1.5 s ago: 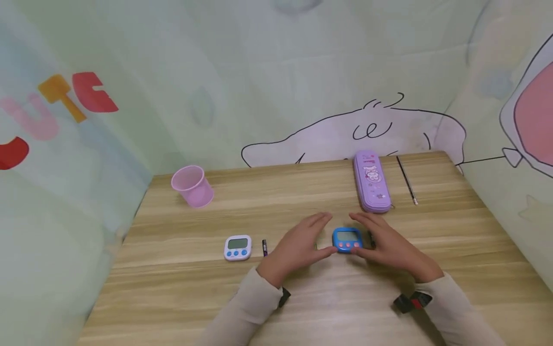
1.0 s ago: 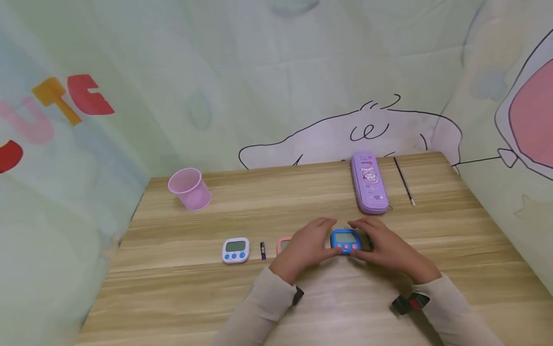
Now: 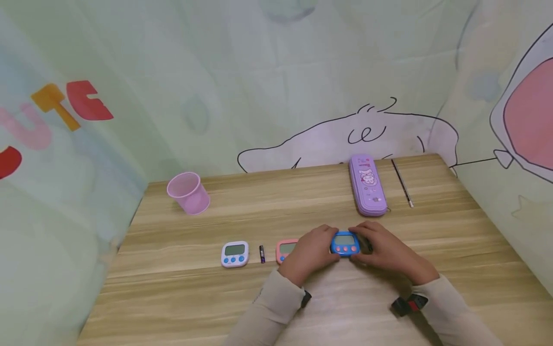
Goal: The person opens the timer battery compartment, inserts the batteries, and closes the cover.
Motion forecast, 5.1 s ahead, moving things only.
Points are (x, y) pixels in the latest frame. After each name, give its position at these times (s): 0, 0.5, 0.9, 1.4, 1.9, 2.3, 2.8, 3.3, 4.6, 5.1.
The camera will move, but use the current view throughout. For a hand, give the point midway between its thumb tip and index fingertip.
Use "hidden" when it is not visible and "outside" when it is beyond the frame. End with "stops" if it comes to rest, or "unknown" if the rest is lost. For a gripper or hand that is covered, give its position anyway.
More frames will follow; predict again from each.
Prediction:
blue digital timer: (345, 244) (345, 244) (344, 243) (339, 240) (333, 246) (326, 254) (324, 265) (325, 275) (324, 282) (323, 282)
left hand: (328, 241) (328, 242) (328, 241) (323, 239) (318, 239) (311, 242) (311, 254) (309, 263) (307, 270) (307, 269)
right hand: (339, 242) (339, 242) (339, 240) (335, 238) (329, 247) (321, 256) (318, 266) (320, 268) (314, 274) (312, 272)

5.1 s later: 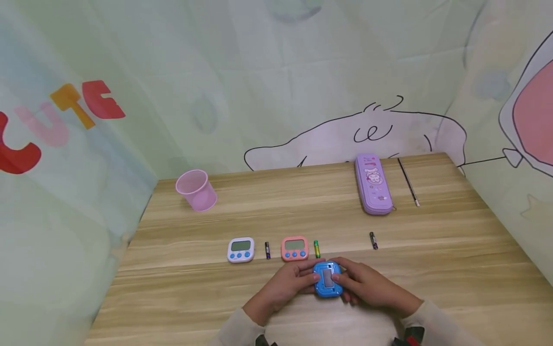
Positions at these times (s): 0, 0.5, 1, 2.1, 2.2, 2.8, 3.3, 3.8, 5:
blue battery cover: (337, 273) (337, 272) (337, 273) (339, 275) (339, 275) (339, 274) (340, 274) (341, 273) (348, 267)
right hand: (317, 268) (318, 268) (318, 269) (318, 266) (319, 266) (327, 266) (327, 267) (329, 266) (337, 260)

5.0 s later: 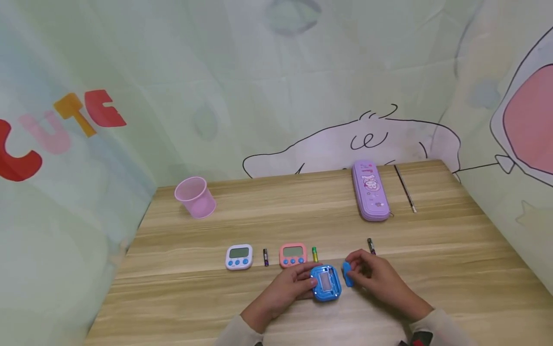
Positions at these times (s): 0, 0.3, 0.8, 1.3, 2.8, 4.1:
right hand: (335, 266) (335, 268) (335, 268) (335, 267) (360, 244) (358, 244)

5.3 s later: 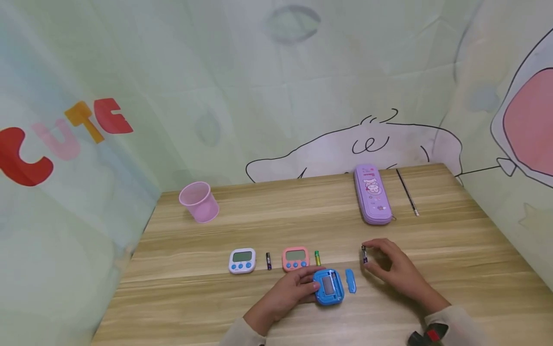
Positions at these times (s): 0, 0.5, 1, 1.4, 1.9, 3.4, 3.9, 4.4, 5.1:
black battery: (365, 255) (353, 264) (342, 284) (338, 289) stops
right hand: (352, 252) (341, 262) (331, 283) (327, 286) (326, 286) stops

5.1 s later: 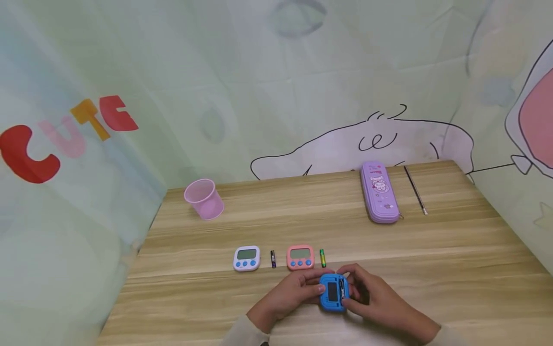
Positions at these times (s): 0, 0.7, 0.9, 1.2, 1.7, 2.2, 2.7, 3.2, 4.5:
right hand: (328, 284) (339, 277) (340, 275) (342, 273) (344, 276) (343, 279) (345, 282) (347, 282) (341, 270)

